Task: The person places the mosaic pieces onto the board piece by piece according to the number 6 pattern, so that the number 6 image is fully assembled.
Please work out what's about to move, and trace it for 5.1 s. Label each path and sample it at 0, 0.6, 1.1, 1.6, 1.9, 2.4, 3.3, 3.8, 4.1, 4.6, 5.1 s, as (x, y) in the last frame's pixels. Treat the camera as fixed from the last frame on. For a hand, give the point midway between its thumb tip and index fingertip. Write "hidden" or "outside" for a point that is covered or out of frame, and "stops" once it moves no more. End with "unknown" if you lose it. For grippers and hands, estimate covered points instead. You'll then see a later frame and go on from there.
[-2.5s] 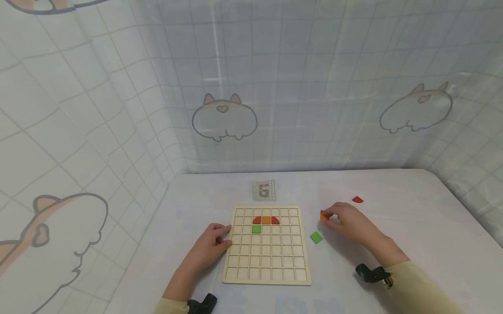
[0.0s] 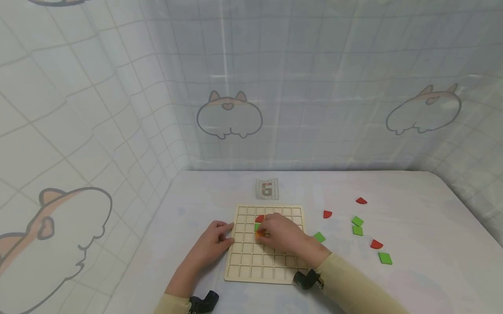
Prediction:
green square tile: (319, 237) (319, 237) (319, 237) (319, 237) hidden hidden (321, 237) (322, 239) (317, 235) (303, 233) (288, 233)
right hand: (248, 240) (247, 243) (246, 243) (254, 239) (268, 235) (289, 234) (307, 243) (312, 243) (308, 240) (293, 236) (278, 237)

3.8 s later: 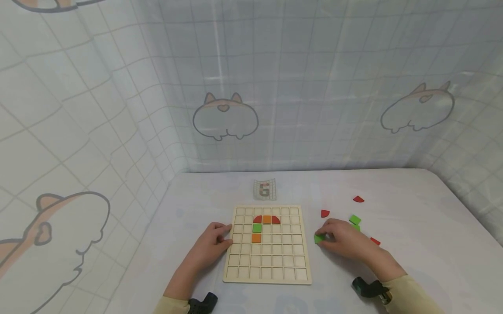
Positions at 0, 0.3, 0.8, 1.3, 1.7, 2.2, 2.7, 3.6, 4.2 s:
green square tile: (319, 238) (315, 235) (301, 233) (286, 233) (278, 232) (270, 233) (266, 237) stops
right hand: (310, 242) (306, 239) (291, 236) (276, 237) (266, 237) (258, 239) (256, 242) (258, 238) (283, 233)

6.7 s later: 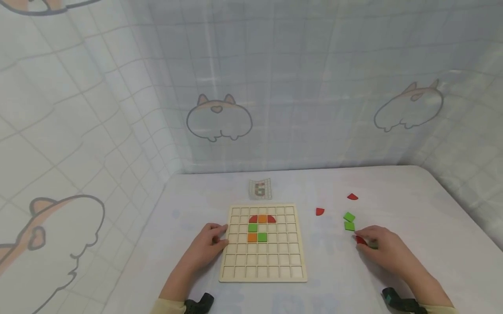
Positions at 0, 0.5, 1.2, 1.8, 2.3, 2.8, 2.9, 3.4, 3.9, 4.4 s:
red quarter-circle tile: (360, 240) (360, 240) (355, 236) (343, 230) (325, 226) (307, 226) (303, 227) (282, 231) (273, 236) (271, 237)
right hand: (348, 245) (349, 246) (344, 243) (331, 236) (313, 230) (294, 230) (290, 231) (270, 235) (259, 240) (257, 241)

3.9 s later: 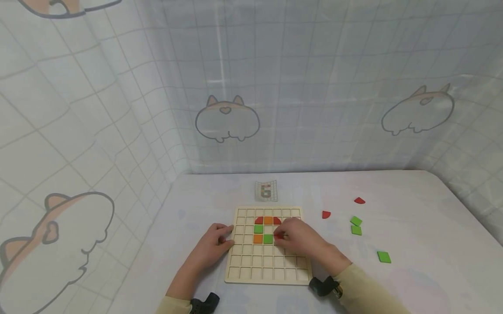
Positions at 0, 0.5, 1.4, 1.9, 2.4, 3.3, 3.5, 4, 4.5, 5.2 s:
right hand: (265, 242) (263, 243) (282, 243) (306, 245) (327, 247) (356, 253) (362, 255) (370, 259) (371, 261) (367, 258)

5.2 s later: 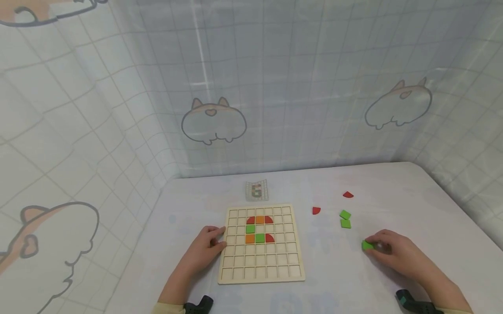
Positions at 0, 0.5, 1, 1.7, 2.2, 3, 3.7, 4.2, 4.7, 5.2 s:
green square tile: (367, 246) (352, 238) (332, 234) (297, 239) (281, 245) (271, 248) stops
right hand: (357, 251) (342, 243) (321, 240) (288, 243) (271, 250) (259, 253) (259, 251) (273, 242) (288, 230) (305, 218)

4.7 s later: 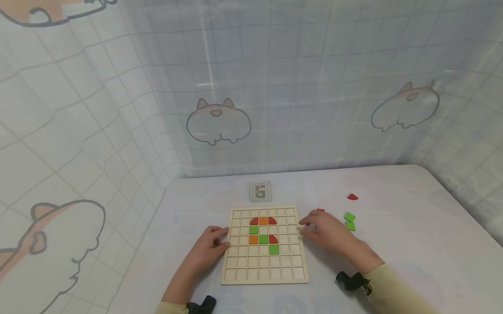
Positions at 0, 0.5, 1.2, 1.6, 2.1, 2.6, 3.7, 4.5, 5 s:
red quarter-circle tile: (321, 210) (320, 213) (320, 212) (320, 214) (317, 219) (305, 235) (281, 255) (273, 261) (274, 261)
right hand: (291, 231) (309, 219) (312, 216) (310, 219) (307, 226) (295, 241) (269, 263) (261, 267) (265, 262)

